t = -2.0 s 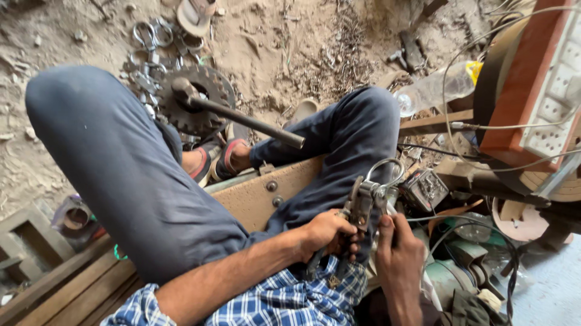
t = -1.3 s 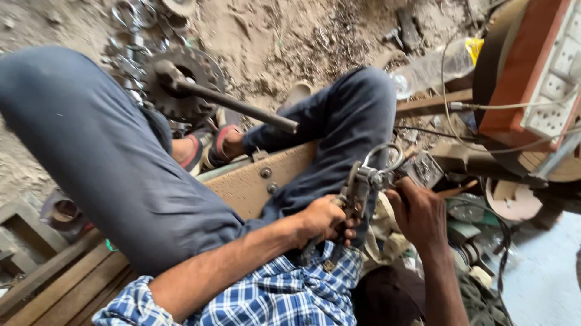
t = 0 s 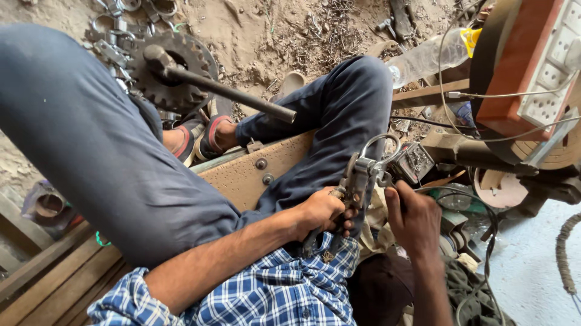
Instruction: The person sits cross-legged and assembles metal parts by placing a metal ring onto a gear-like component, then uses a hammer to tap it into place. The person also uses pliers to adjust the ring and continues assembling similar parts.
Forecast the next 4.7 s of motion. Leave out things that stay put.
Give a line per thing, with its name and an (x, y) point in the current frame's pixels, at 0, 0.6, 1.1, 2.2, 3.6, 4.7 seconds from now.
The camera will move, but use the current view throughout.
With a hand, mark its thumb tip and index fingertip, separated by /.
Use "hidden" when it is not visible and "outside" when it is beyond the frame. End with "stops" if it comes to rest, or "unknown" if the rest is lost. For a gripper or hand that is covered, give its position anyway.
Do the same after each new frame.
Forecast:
dark-handled pliers: (336, 201) (327, 172) (238, 182) (225, 191) stops
metal ring clamp with bolted strap: (374, 163) (372, 143) (319, 132) (159, 133) (157, 144) (140, 145)
small metal spanner: (390, 186) (412, 141) (347, 116) (233, 117) hidden (228, 143)
left hand: (343, 215)/(356, 205) (326, 189)/(337, 173) (250, 187)/(249, 167) (148, 126)/(177, 134) (147, 143)/(173, 145) (161, 139)/(148, 142)
right hand: (388, 188)/(400, 208) (389, 142)/(383, 138) (326, 116)/(318, 109) (222, 121)/(221, 110) (195, 154)/(185, 134) (238, 153)/(232, 142)

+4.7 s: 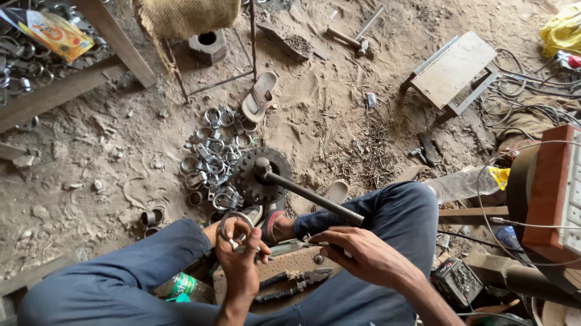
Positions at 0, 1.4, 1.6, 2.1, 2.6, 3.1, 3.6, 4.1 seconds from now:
metal ring clamp with bolted strap: (239, 233) (268, 240) (267, 245) (266, 242) (259, 231) (254, 226) (271, 229) (261, 228)
small metal spanner: (313, 241) (304, 240) (295, 246) (287, 245) (288, 244) (288, 252) (293, 260) (298, 232)
left hand: (257, 230)/(244, 231) (268, 231)/(260, 229) (265, 227)/(267, 225) (259, 224)/(272, 224) (254, 213)/(259, 214) (260, 217)/(252, 217) (277, 225)/(270, 220) (254, 216)/(257, 215)
right hand: (322, 251)/(315, 240) (313, 247)/(302, 235) (307, 251)/(295, 242) (295, 248)/(287, 240) (290, 248)/(289, 234) (291, 259)/(283, 271) (297, 260)/(294, 281) (306, 239)/(308, 235)

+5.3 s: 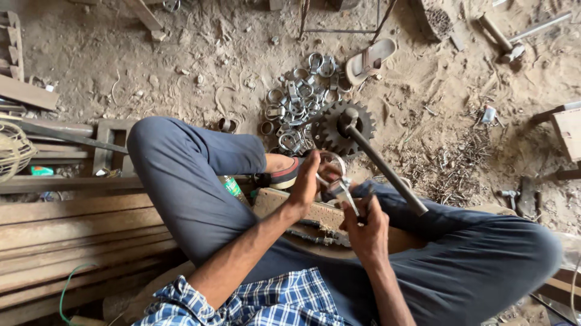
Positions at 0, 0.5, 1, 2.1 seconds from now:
metal ring clamp with bolted strap: (334, 179) (327, 184) (339, 172) (342, 171)
small metal spanner: (367, 201) (342, 195) (371, 190) (361, 191)
left hand: (316, 154)/(333, 158) (311, 157)/(322, 170) (328, 157)/(335, 158) (342, 180)/(343, 150)
right hand: (346, 205)/(353, 204) (335, 204)/(345, 177) (354, 195)/(353, 187) (357, 194)/(363, 175)

